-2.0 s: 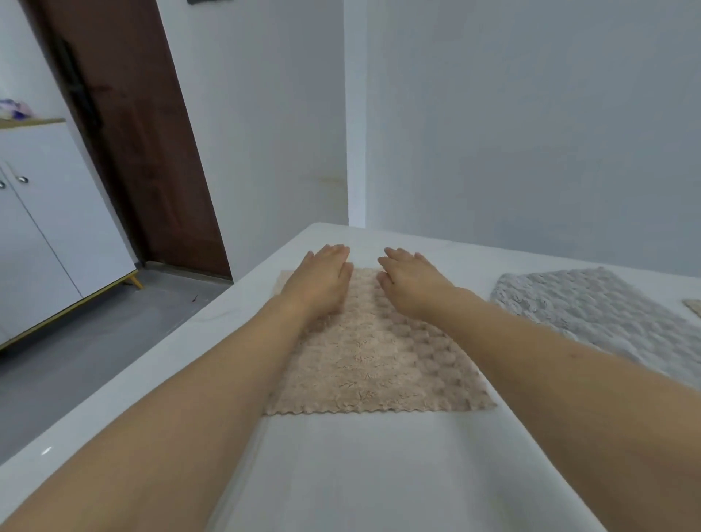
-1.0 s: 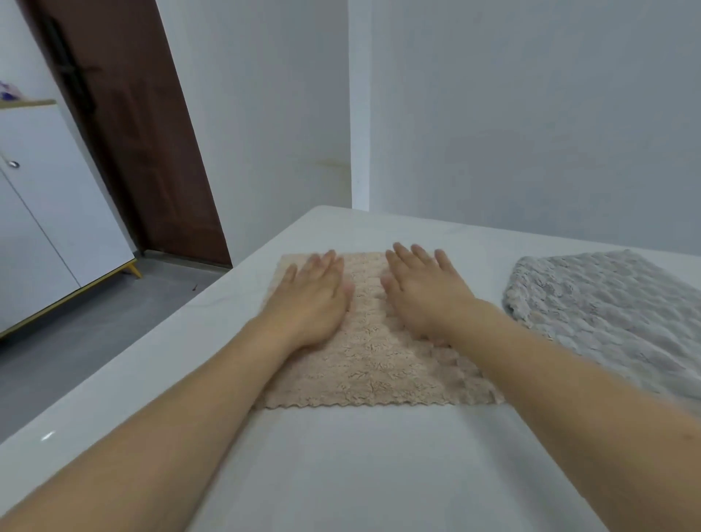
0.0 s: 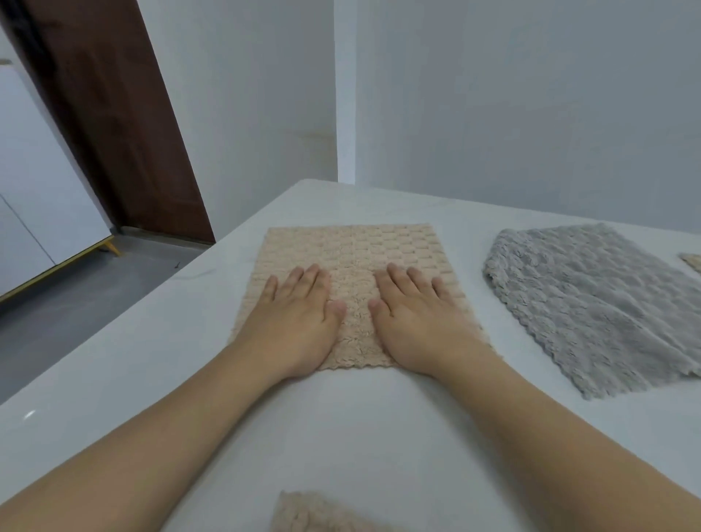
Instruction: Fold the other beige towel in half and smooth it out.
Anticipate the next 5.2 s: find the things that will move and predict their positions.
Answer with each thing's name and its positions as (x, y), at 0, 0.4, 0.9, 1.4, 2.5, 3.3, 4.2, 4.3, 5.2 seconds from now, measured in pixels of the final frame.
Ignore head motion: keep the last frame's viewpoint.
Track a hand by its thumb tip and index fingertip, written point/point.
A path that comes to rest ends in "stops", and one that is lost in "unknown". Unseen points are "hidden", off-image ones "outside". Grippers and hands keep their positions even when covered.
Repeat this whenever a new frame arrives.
beige textured towel: (354, 284) (354, 284) (354, 284) (354, 284) (354, 284) (374, 335) (360, 304) (363, 304) (368, 292)
left hand: (338, 298)/(326, 265) (305, 300)/(295, 266) (320, 236)/(314, 213) (326, 245)/(319, 224) (306, 328)/(303, 289) (279, 357)/(282, 386) (298, 265)/(291, 277) (298, 263)/(291, 273) (306, 250)/(302, 252)
right hand: (374, 296)/(378, 265) (408, 295)/(409, 265) (401, 229)/(403, 209) (397, 248)/(399, 228) (419, 317)/(428, 284) (507, 340)/(486, 329) (438, 248)/(442, 260) (442, 256)/(447, 259) (446, 245)/(450, 252)

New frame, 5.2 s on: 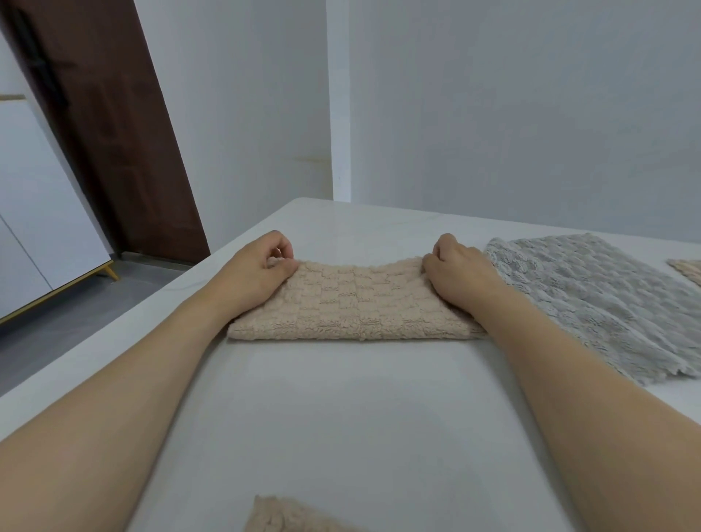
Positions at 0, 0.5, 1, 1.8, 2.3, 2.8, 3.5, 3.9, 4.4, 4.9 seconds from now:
left hand: (296, 260)/(292, 261) (288, 258)/(286, 262) (274, 245)/(264, 255) (281, 260)/(294, 264) (361, 291)/(355, 265) (303, 290)/(295, 266) (349, 291)/(346, 265) (280, 286)/(272, 262) (337, 290)/(334, 263) (305, 349)/(305, 317)
right hand: (435, 253)/(439, 260) (422, 264)/(437, 270) (448, 260)/(432, 250) (461, 254)/(439, 240) (381, 285)/(382, 263) (417, 285)/(418, 263) (389, 286)/(390, 262) (433, 284)/(447, 263) (382, 287)/(390, 262) (401, 290)/(409, 265)

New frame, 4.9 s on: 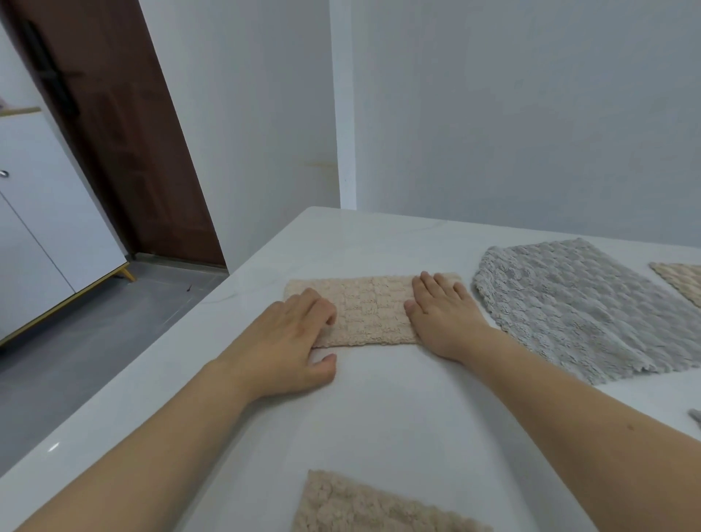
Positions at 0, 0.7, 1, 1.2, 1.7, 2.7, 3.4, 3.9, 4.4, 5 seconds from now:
beige textured towel: (372, 308) (364, 323) (365, 322) (369, 319) (375, 358) (372, 329) (390, 321) stops
left hand: (332, 355)/(330, 327) (331, 387)/(352, 374) (273, 360)/(301, 357) (307, 361)/(307, 368) (342, 339)/(316, 356) (341, 283)/(327, 302) (362, 285)/(355, 300) (370, 301)/(371, 285) (370, 324)/(355, 297) (357, 309)/(338, 278)
right hand: (410, 299)/(416, 275) (395, 308)/(380, 305) (387, 349)/(373, 348) (323, 405)/(362, 403) (439, 363)/(418, 376) (371, 281)/(398, 301) (409, 287)/(410, 287) (416, 284)/(413, 285) (418, 284)/(414, 280) (412, 289)/(414, 282)

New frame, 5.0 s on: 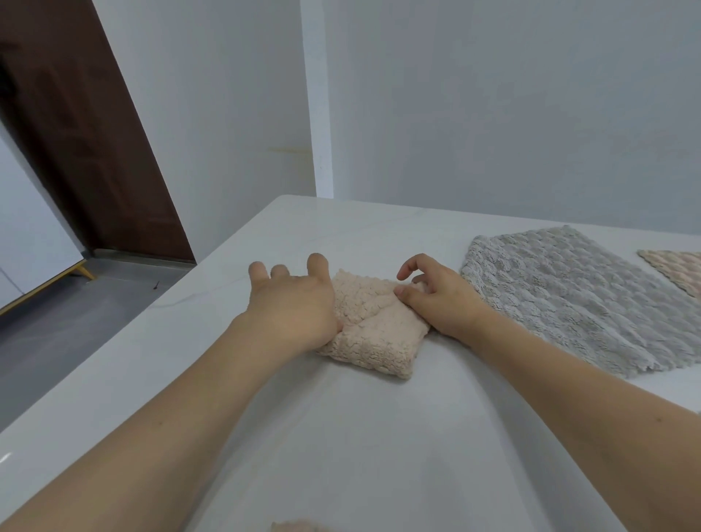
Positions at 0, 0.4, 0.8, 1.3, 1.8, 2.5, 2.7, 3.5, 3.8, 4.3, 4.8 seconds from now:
beige textured towel: (369, 322) (385, 318) (389, 314) (383, 311) (386, 310) (384, 310) (396, 328) (389, 311) (359, 305) (225, 291) (219, 289)
left hand: (333, 311)/(311, 275) (355, 339)/(359, 342) (397, 360)/(370, 357) (409, 337)/(384, 343) (411, 346)/(385, 360) (432, 386)/(382, 350) (401, 296)/(354, 299) (356, 299)/(327, 308) (321, 281)/(311, 274) (169, 284)/(167, 277) (164, 282)/(158, 274)
right hand: (395, 285)/(397, 277) (395, 285)/(400, 277) (396, 283)/(401, 276) (395, 283)/(401, 275) (396, 283)/(402, 277) (395, 282)/(402, 280) (399, 280)/(403, 278) (407, 260)/(411, 251) (406, 271)/(404, 256) (280, 258)/(286, 251) (286, 247)/(291, 248)

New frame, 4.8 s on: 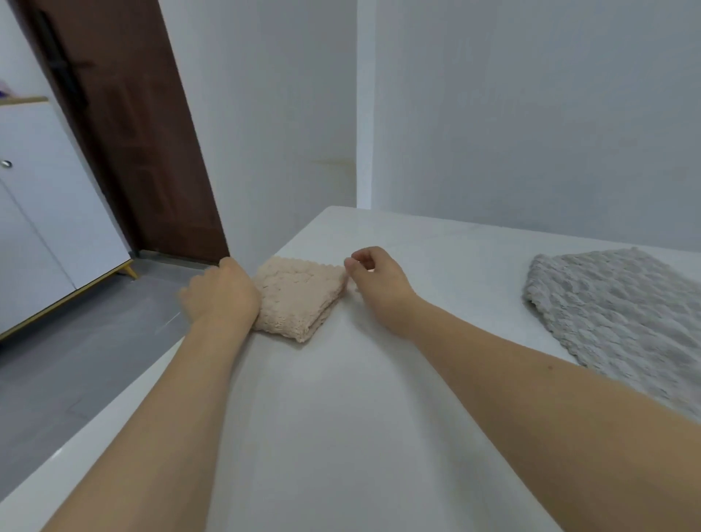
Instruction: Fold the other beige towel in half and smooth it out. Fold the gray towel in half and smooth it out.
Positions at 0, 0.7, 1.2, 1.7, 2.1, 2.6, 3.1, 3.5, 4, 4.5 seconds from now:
beige textured towel: (296, 295) (339, 295) stops
gray textured towel: (630, 313) (648, 319) (612, 308) outside (555, 341) (573, 336) stops
left hand: (230, 285)/(223, 277) (664, 409)/(636, 381) (576, 252)/(607, 264) (606, 95)/(678, 91) (451, 252)/(453, 253) (516, 279)/(505, 265) (486, 281)/(467, 257) (544, 304)/(523, 274) (490, 305)/(471, 276) (556, 345)/(530, 304)
right hand: (350, 257)/(352, 258) outside/(700, 357) outside outside (632, 245)/(607, 242) (543, 279)/(536, 262) (602, 286)/(594, 264) (573, 291)/(566, 268) (629, 305)/(619, 280) (604, 340)/(590, 307)

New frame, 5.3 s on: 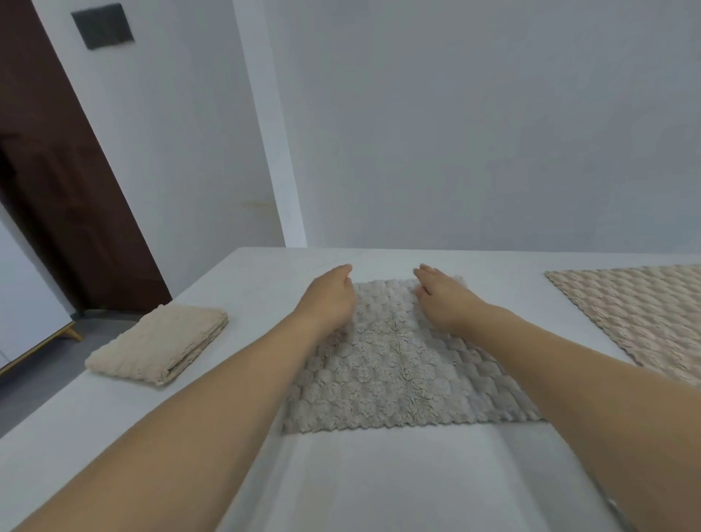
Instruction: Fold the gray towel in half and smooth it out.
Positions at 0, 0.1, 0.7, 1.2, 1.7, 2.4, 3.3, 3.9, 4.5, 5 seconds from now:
left hand: (347, 281)/(347, 267) (371, 290)/(371, 276) (369, 303)/(368, 283) (331, 302)/(323, 281) (351, 337)/(348, 308) (380, 361)/(371, 325) (382, 300)/(380, 280) (348, 298)/(334, 277) (336, 337)/(325, 310) (343, 375)/(339, 338)
right hand: (417, 287)/(417, 269) (409, 298)/(409, 280) (419, 297)/(416, 278) (447, 295)/(448, 277) (446, 318)/(446, 294) (426, 344)/(426, 315) (404, 297)/(402, 279) (437, 293)/(445, 274) (471, 329)/(476, 305) (459, 361)/(459, 328)

